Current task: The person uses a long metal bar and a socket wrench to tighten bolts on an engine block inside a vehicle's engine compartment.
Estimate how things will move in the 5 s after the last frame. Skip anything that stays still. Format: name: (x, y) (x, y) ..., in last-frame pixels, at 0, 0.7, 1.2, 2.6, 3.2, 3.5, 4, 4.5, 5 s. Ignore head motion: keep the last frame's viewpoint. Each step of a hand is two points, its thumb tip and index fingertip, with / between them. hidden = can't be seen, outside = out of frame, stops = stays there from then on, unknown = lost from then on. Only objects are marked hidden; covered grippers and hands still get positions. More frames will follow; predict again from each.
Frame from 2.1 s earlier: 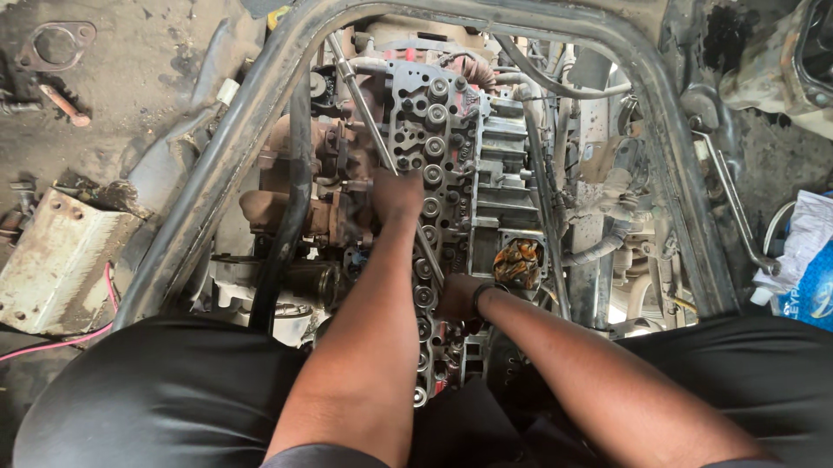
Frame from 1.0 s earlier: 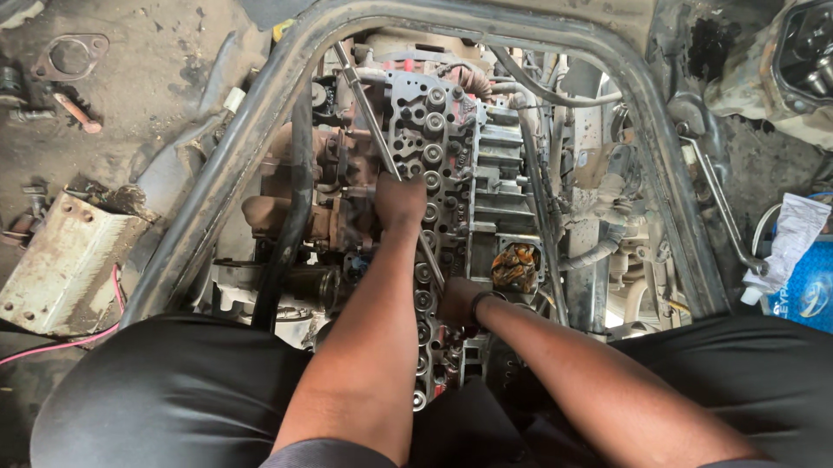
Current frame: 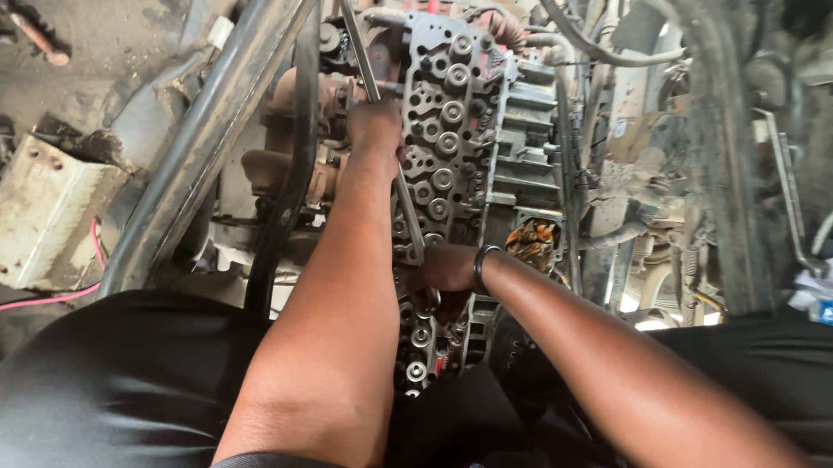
long metal bar with socket wrench: (380, 127) (331, 162) (345, 172) (351, 174) (359, 171) (361, 173) (362, 177) (374, 173) (419, 159)
left hand: (396, 104)/(400, 110) (345, 143)/(349, 165) (365, 158)/(340, 174) (355, 169)/(350, 172) (373, 174)/(359, 180) (370, 172)/(361, 180) (375, 179)/(368, 186) (390, 194)/(375, 192) (407, 239)/(401, 238)
right hand: (418, 289)/(427, 305) (384, 335)/(394, 331) (395, 323)/(397, 321) (396, 319)/(399, 316) (400, 319)/(408, 310) (387, 289)/(396, 283) (390, 294)/(401, 296) (390, 290)/(405, 293) (424, 144)/(414, 130)

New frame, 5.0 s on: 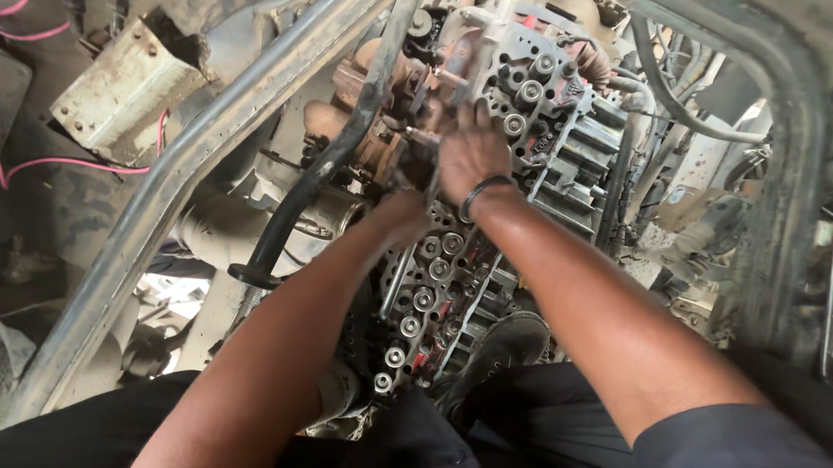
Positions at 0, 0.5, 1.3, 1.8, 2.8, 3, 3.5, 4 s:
long metal bar with socket wrench: (450, 156) (470, 152) (506, 204) (508, 187) (388, 148) (408, 151) (444, 133) (458, 150)
left hand: (414, 230)/(409, 227) (397, 300)/(390, 290) (382, 312)/(388, 305) (399, 279)/(395, 286) (387, 286)/(387, 292) (384, 282)/(390, 289) (385, 279)/(389, 287) (384, 276)/(389, 283)
right hand: (458, 141)/(454, 125) (465, 169)/(466, 165) (501, 223)/(508, 215) (519, 193)/(520, 189) (401, 113)/(400, 116) (427, 117)/(421, 115) (468, 112)/(462, 95) (473, 133)/(473, 119)

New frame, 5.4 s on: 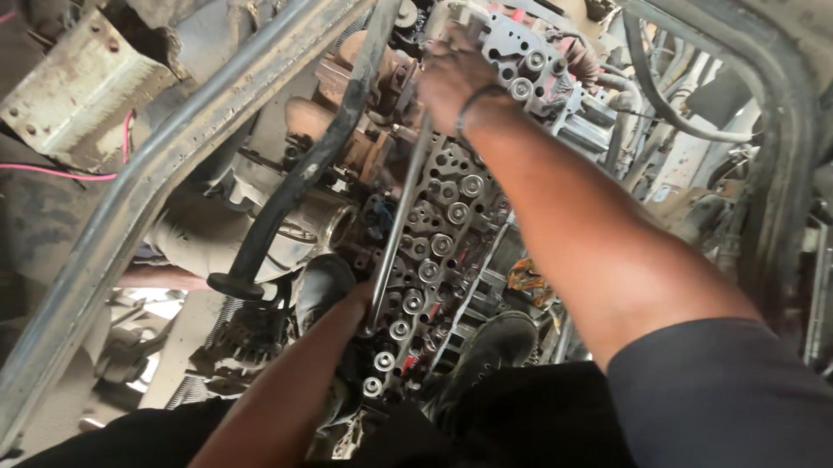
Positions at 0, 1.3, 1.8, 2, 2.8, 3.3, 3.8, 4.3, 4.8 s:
long metal bar with socket wrench: (419, 153) (442, 150) (460, 159) (495, 181) (497, 167) (386, 147) (424, 158) (429, 161) (447, 157)
left hand: (407, 294)/(410, 301) (385, 295)/(388, 300) (386, 290)/(388, 294) (388, 287)/(389, 291) (387, 290)/(388, 292) (387, 302)/(387, 300) (386, 303)/(386, 306) (389, 301)/(389, 301) (390, 298)/(391, 297)
right hand: (451, 110)/(445, 106) (474, 117)/(455, 106) (489, 139)/(482, 130) (524, 167)/(523, 160) (532, 152)/(532, 147) (409, 102)/(403, 97) (457, 116)/(444, 107) (461, 128)/(431, 113) (478, 138)/(463, 129)

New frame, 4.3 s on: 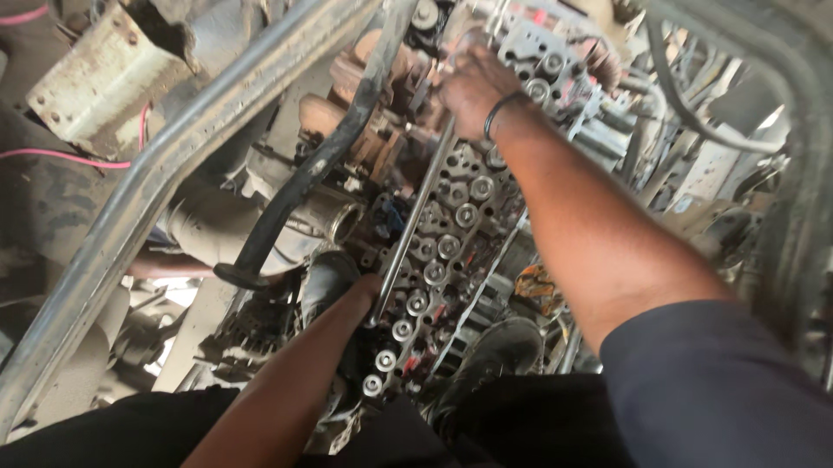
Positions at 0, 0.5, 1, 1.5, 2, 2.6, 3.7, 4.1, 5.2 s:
long metal bar with socket wrench: (439, 153) (458, 150) (505, 178) (507, 186) (469, 155) (397, 146) (427, 147) (442, 148) (492, 169)
right hand: (470, 119)/(441, 103) (488, 129)/(473, 120) (530, 165)/(528, 158) (537, 174)/(543, 163) (506, 123)/(501, 115) (419, 99)/(414, 88) (447, 110)/(441, 111) (465, 115)/(448, 109) (510, 152)/(505, 142)

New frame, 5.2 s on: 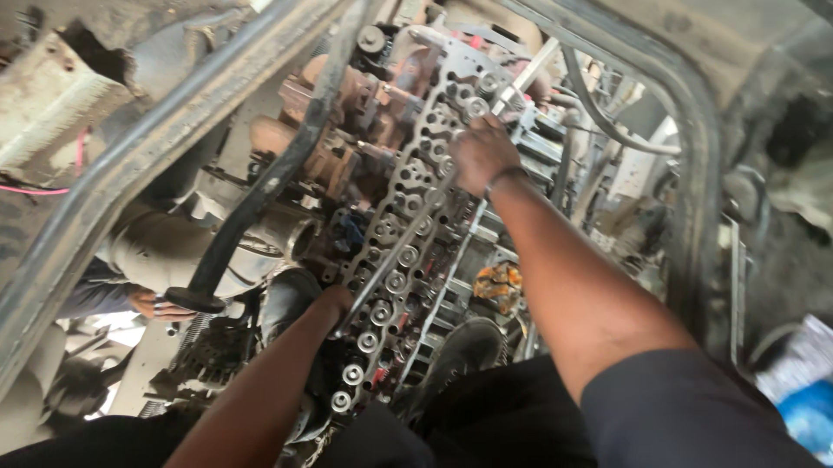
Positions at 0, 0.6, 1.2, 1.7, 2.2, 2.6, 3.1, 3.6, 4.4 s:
long metal bar with socket wrench: (446, 186) (429, 165) (413, 167) (385, 167) (418, 166) (418, 167) (429, 168) (436, 170) (380, 198)
left hand: (360, 301)/(364, 304) (373, 294)/(377, 299) (412, 310)/(417, 314) (412, 303)/(416, 307) (418, 302)/(424, 309) (422, 310)/(422, 317) (422, 310)/(423, 315) (423, 311)/(424, 316) (427, 339)/(397, 312)
right hand: (462, 169)/(457, 160) (451, 148)/(446, 139) (430, 120)/(419, 117) (387, 121)/(381, 122) (424, 114)/(408, 119) (429, 121)/(417, 118) (440, 117)/(436, 120) (454, 122)/(446, 126) (395, 164)/(394, 165)

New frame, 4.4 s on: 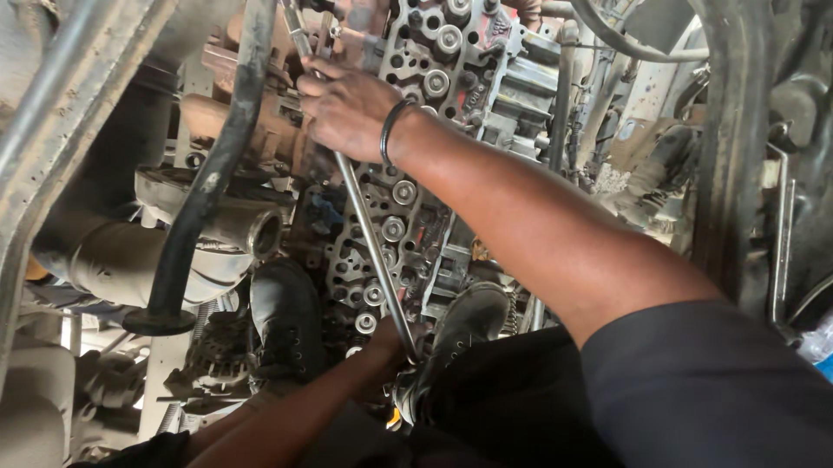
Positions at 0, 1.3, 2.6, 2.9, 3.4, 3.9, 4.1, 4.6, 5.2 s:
long metal bar with socket wrench: (346, 175) (296, 195) (492, 182) (513, 180) (434, 171) (359, 176) (354, 177) (333, 174) (336, 177)
left hand: (428, 327)/(395, 295) (421, 323)/(412, 324) (422, 321)/(425, 318) (427, 318)/(427, 302) (420, 320)/(421, 315) (428, 326)/(424, 299) (430, 325)/(426, 324) (432, 318)/(422, 306) (312, 226)/(313, 234)
right hand: (352, 134)/(351, 135) (291, 165)/(294, 172) (510, 149)/(500, 147) (535, 162)/(522, 157) (454, 121)/(453, 132) (356, 162)/(355, 148) (357, 153)/(353, 149) (366, 167)/(345, 152) (336, 156)/(335, 153)

